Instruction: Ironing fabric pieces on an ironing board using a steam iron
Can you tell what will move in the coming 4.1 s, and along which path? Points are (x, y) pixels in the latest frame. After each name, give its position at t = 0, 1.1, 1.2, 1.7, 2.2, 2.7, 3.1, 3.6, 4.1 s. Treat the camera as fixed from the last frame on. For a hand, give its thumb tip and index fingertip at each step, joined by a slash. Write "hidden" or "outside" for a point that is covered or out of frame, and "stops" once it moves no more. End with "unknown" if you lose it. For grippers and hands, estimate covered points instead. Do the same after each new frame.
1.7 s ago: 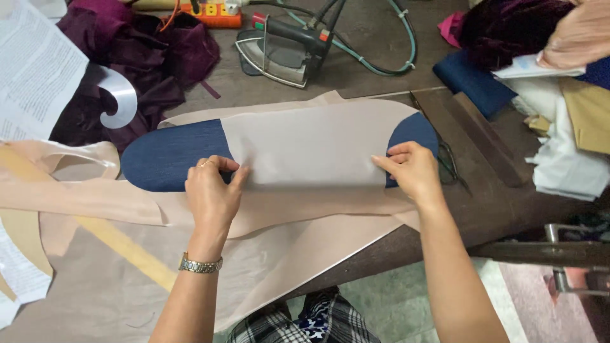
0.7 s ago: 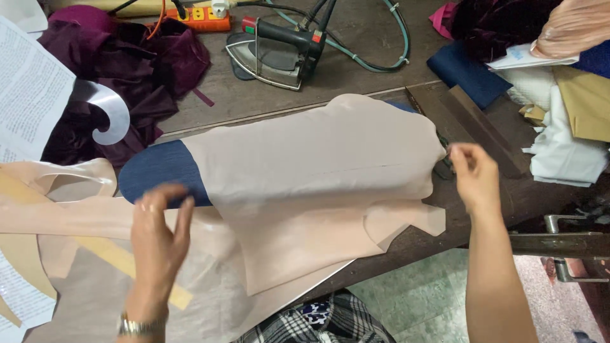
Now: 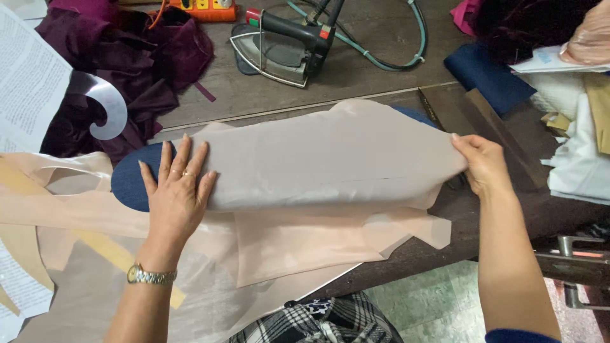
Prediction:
steam iron: (281, 50) (281, 50) (281, 50) (281, 50) (278, 43) (274, 39) (238, 87) (258, 153) (414, 129)
large peach fabric garment piece: (310, 181) (298, 192) (296, 193) (294, 187) (295, 193) stops
left hand: (214, 176)/(205, 146) (209, 199)/(199, 172) (207, 198)/(198, 171) (190, 176)/(176, 155) (186, 176)/(170, 151) (184, 174)/(166, 149) (148, 178)/(151, 145) (153, 172)/(147, 150) (147, 174)/(142, 151)
right hand: (453, 138)/(454, 144) (418, 155)/(426, 144) (401, 158)/(410, 143) (401, 132)/(405, 124) (295, 36)/(299, 19) (255, 23)/(284, 29) (222, 75)/(274, 64) (236, 161)/(277, 144) (408, 106)/(431, 120)

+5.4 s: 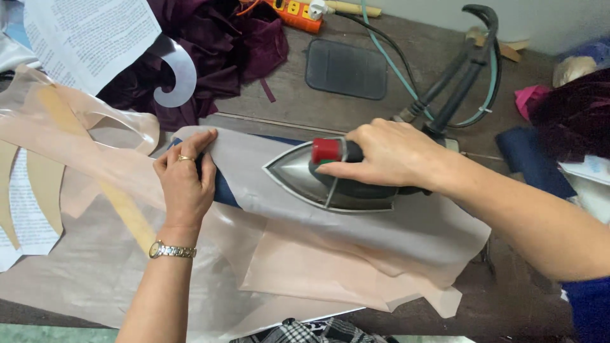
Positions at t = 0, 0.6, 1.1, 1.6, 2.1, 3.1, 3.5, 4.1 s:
steam iron: (341, 175) (480, 207) (448, 116) (347, 76) stops
large peach fabric garment piece: (324, 229) (324, 229) (324, 229) (324, 229) (324, 229) (324, 229) (311, 224) (300, 233)
left hand: (208, 156)/(211, 136) (203, 160)/(211, 134) (206, 162)/(211, 136) (209, 162)/(211, 137) (161, 205)/(147, 187) (271, 285)/(266, 282) (246, 286)/(251, 269) (280, 295)/(285, 292)
right hand: (321, 173)/(359, 172) (489, 174)/(525, 203) (444, 89)/(473, 109) (331, 59)/(349, 67) (432, 93)/(430, 85) (364, 307)/(366, 282) (280, 306)/(282, 282) (284, 336)/(291, 290)

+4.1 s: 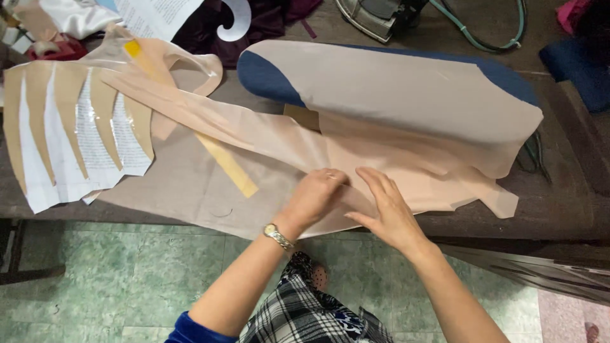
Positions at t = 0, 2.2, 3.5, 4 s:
large peach fabric garment piece: (353, 148) (449, 114) (347, 124) (373, 137)
left hand: (343, 191)/(347, 188) (270, 114)/(299, 122) (161, 20)/(171, 27) (236, 166)/(220, 159)
right hand: (352, 217)/(355, 173) outside (513, 143)/(514, 141) (519, 129)/(502, 136)

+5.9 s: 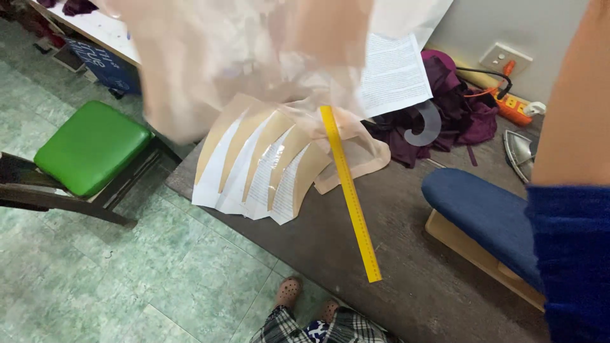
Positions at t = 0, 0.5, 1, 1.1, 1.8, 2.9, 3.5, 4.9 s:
large peach fabric garment piece: (248, 57) (168, 142) (280, 189) (281, 189) (267, 157) (283, 166) stops
small peach fabric sleeve: (348, 148) (348, 148) (356, 150) (356, 150) (365, 153) outside outside outside
right hand: outside (390, 108)/(389, 110) (383, 179)/(382, 179) (384, 179)/(383, 178) (387, 165)/(383, 162) outside outside outside

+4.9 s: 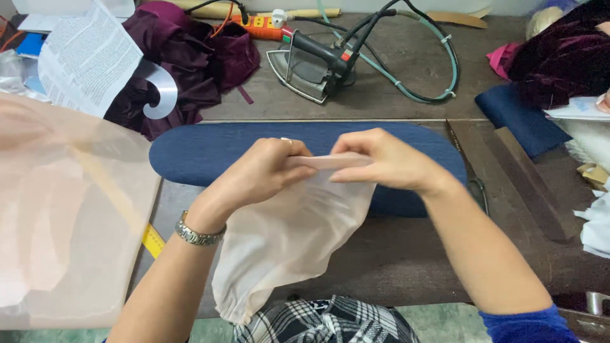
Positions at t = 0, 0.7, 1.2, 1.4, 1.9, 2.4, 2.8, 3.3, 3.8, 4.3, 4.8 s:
small peach fabric sleeve: (291, 229) (305, 224) (302, 227) (307, 221) (321, 205) (325, 206) (332, 214) (339, 204) (335, 203) (335, 203) (330, 205)
left hand: (312, 173)/(312, 165) (343, 172)/(341, 170) (337, 185)/(327, 179) (318, 186)/(304, 185) (248, 169)/(234, 181) (223, 160)/(230, 168) (260, 140)/(250, 149) (281, 147)/(288, 141) (322, 174)/(313, 148) (361, 181)/(340, 158) (399, 195)/(396, 153)
right hand: (336, 179)/(333, 169) (348, 171)/(346, 160) (367, 155)/(367, 155) (392, 135)/(390, 131) (436, 129)/(436, 131) (457, 148)/(456, 149) (415, 138)/(422, 142) (407, 143)/(424, 147) stops

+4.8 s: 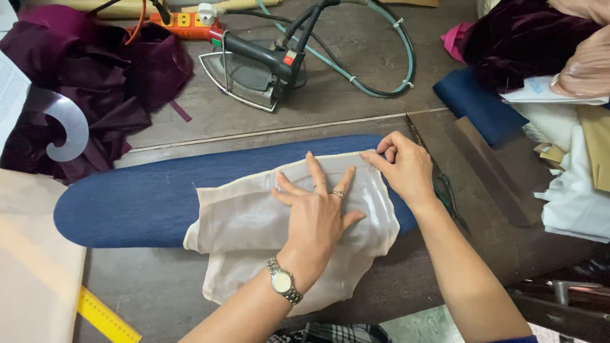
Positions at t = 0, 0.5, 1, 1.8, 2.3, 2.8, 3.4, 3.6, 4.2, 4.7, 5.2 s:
steam iron: (251, 71) (251, 71) (242, 75) (487, 153) (477, 276) (446, 278) (430, 241) (411, 214) (414, 189) (407, 177) (398, 178)
small peach fabric sleeve: (291, 227) (294, 245) (294, 245) (294, 245) (294, 245) (294, 245) (294, 245) (295, 244) (297, 243) (308, 246) (311, 246)
left hand: (360, 217)/(352, 171) (367, 228)/(355, 172) (369, 235)/(355, 173) (342, 205)/(348, 182) (352, 203)/(369, 181) (351, 206)/(355, 184) (319, 196)/(336, 160) (256, 209)/(236, 178) (231, 193)/(213, 194) (259, 227)/(235, 214) (278, 218)/(250, 201)
right hand: (364, 156)/(381, 154) (313, 74)/(320, 71) (221, 61)/(241, 63) (506, 102)/(498, 132) (489, 255)/(489, 267) (449, 269)/(453, 273) (422, 220)/(446, 237) (405, 189)/(434, 204) (420, 178)/(434, 179) (417, 175)/(415, 157) (413, 176)/(413, 159)

